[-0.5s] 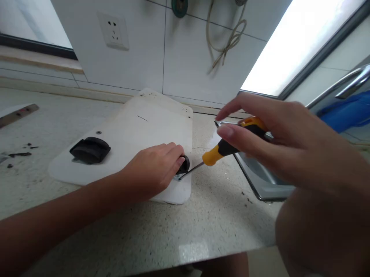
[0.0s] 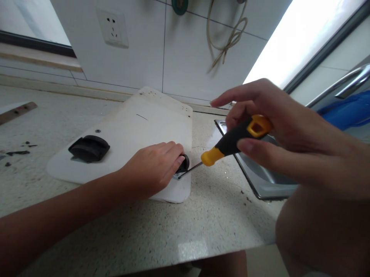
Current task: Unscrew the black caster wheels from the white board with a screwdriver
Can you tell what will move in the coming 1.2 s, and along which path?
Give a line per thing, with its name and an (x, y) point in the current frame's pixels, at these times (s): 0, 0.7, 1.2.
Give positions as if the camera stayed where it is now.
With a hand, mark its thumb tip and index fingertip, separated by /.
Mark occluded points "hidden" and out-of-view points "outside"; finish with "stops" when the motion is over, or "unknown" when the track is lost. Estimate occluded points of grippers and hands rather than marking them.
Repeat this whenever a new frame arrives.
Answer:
right hand: (225, 141)/(207, 109) (229, 139)/(205, 97) (216, 134)/(214, 113)

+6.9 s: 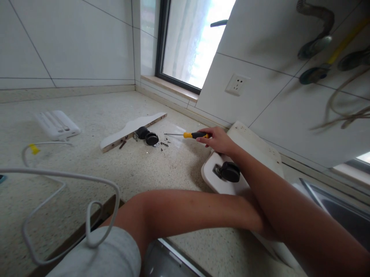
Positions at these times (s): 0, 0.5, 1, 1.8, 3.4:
yellow and black screwdriver: (191, 135) (192, 134) (300, 177) outside outside
right hand: (196, 137)/(198, 136) (197, 136)/(198, 133) (330, 203)/(316, 175) unknown

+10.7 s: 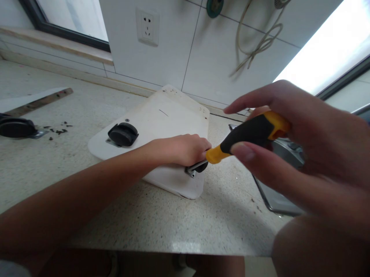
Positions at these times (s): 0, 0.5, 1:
right hand: (234, 141)/(230, 118) (240, 125)/(230, 105) (244, 128)/(229, 89)

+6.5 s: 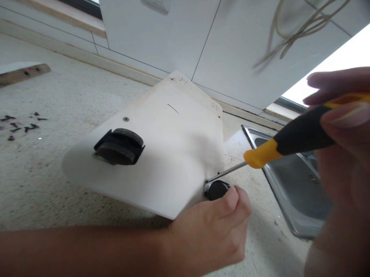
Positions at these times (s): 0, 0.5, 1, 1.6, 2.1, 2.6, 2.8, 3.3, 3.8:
yellow and black screwdriver: hidden (273, 140) (272, 138) (266, 135) (271, 139) (276, 142) (277, 143) (269, 137) (266, 132)

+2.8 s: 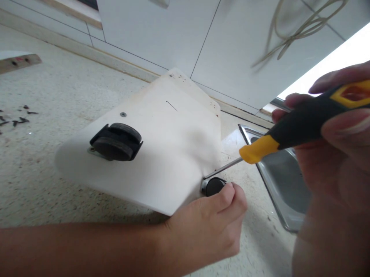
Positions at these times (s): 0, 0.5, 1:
yellow and black screwdriver: (275, 140) (268, 133) (265, 129)

